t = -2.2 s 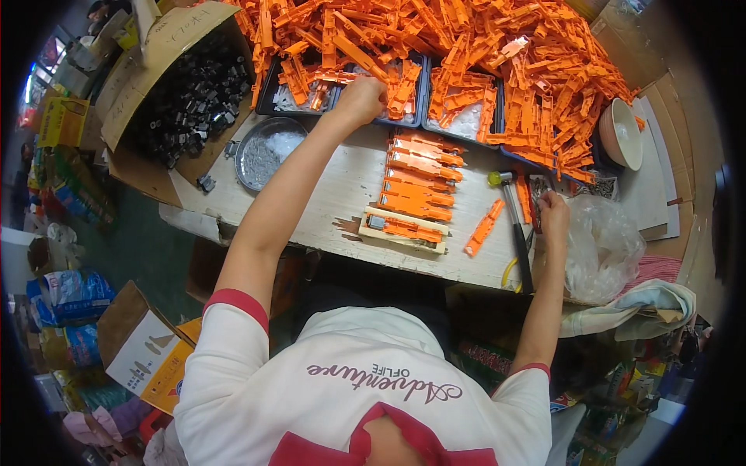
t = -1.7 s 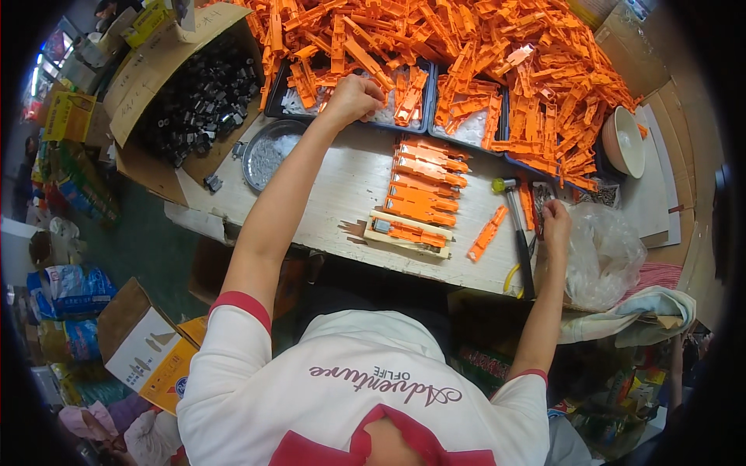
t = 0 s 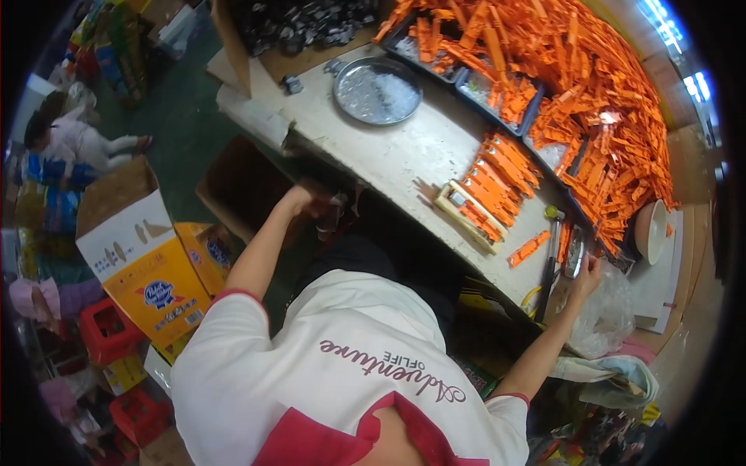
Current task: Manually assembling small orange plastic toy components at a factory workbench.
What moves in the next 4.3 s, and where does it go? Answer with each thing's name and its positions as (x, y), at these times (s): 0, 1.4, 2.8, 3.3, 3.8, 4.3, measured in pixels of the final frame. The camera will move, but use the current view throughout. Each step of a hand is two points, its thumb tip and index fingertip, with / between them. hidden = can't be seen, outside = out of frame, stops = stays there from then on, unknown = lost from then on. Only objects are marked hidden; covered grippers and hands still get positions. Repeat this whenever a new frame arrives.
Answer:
small white plastic gear: hidden (488, 155) (474, 199) hidden hidden hidden
left hand: (331, 193)/(331, 198) (489, 153)/(484, 159) (471, 203)/(477, 190) (453, 198)/(458, 189) (472, 197)/(474, 187) (530, 156)/(530, 157)
right hand: (587, 255)/(586, 260) (570, 229)/(566, 230) (481, 205)/(486, 204) (462, 209)/(467, 204) (526, 222)/(530, 224) (528, 234)/(531, 238)

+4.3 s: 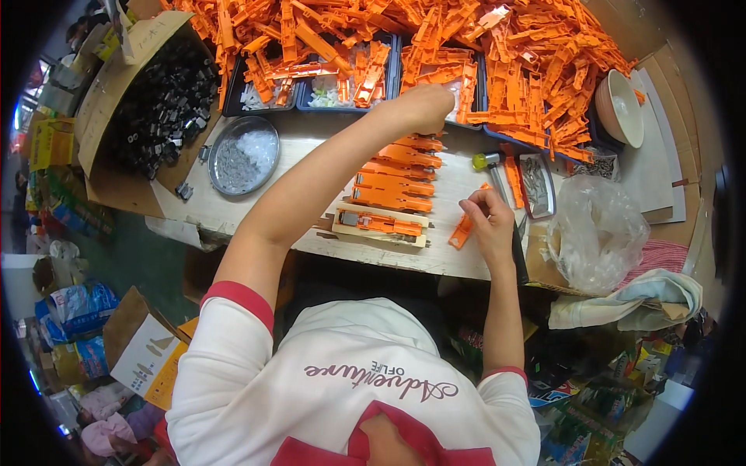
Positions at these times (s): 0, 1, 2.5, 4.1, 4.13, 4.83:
small white plastic gear: hidden (393, 215) (369, 219) hidden hidden hidden
left hand: (430, 119)/(432, 120) (389, 213)/(399, 208) (373, 231)/(373, 214) (494, 116)/(498, 114) (495, 114)/(499, 113) (490, 126)/(490, 127)
right hand: (465, 204)/(473, 206) (403, 195)/(407, 201) (388, 228)/(384, 222) (525, 137)/(534, 139) (527, 133)/(537, 134) (563, 155)/(564, 146)

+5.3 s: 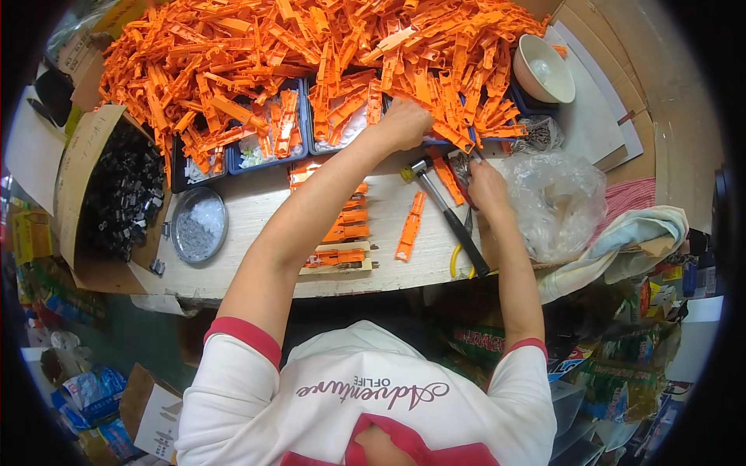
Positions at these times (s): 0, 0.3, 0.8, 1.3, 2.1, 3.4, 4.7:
small white plastic gear: hidden hidden (376, 177) (335, 249) (330, 258) hidden hidden
left hand: (414, 133)/(416, 134) (420, 118)/(424, 117) (370, 173)/(380, 166) (331, 254)/(338, 242) (325, 261)/(334, 252) (321, 262)/(318, 255) (330, 256)/(330, 253)
right hand: (473, 179)/(474, 172) (481, 182)/(477, 177) (440, 186)/(436, 184) (348, 240)/(346, 236) (337, 248)/(334, 247) (340, 255)/(341, 252) (562, 203)/(564, 203)

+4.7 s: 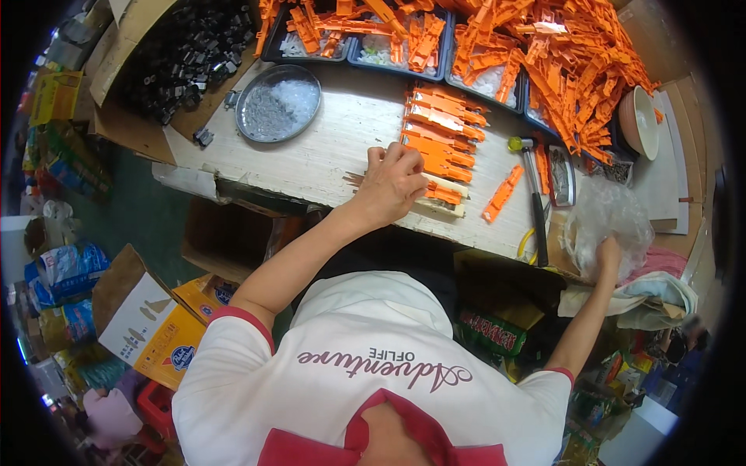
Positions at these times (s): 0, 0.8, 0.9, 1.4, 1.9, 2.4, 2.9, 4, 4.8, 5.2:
small white plastic gear: hidden hidden hidden hidden hidden hidden (351, 148) (399, 179) hidden hidden
small gray plastic piece: hidden hidden hidden hidden hidden hidden (432, 170) hidden (462, 191) (455, 188)
left hand: (418, 189)/(422, 187) (296, 42)/(296, 41) (303, 41)/(298, 36) (282, 32)/(277, 33) (267, 126)/(269, 116) (275, 128)/(279, 121) (344, 146)/(350, 139) (397, 167)/(402, 164) (422, 193)/(421, 177) (423, 194)/(421, 176)
right hand: (606, 240)/(606, 241) (605, 222)/(604, 219) (606, 223)/(605, 221) (602, 229)/(601, 226) (608, 195)/(611, 185) (546, 180)/(548, 167) (429, 180)/(426, 166) (428, 190)/(424, 175) (461, 201)/(461, 191) (455, 194)/(455, 186)

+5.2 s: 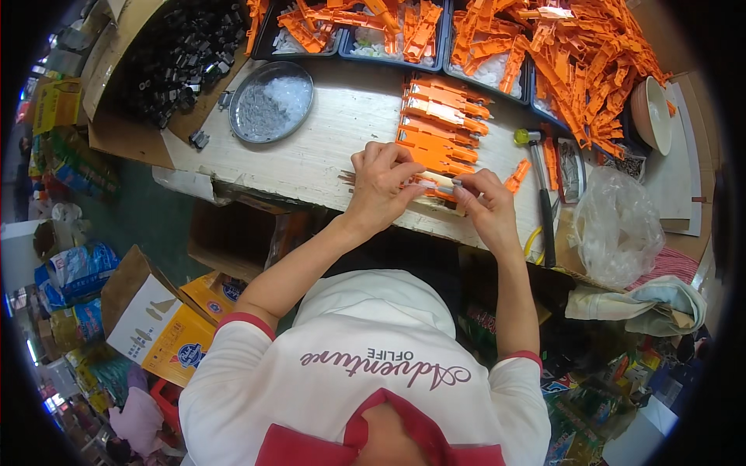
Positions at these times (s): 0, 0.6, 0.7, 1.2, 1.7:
right hand: (457, 191)/(457, 182) (457, 196)/(459, 185) (458, 196)/(459, 185) (464, 198)/(459, 184) (489, 199)/(486, 182)

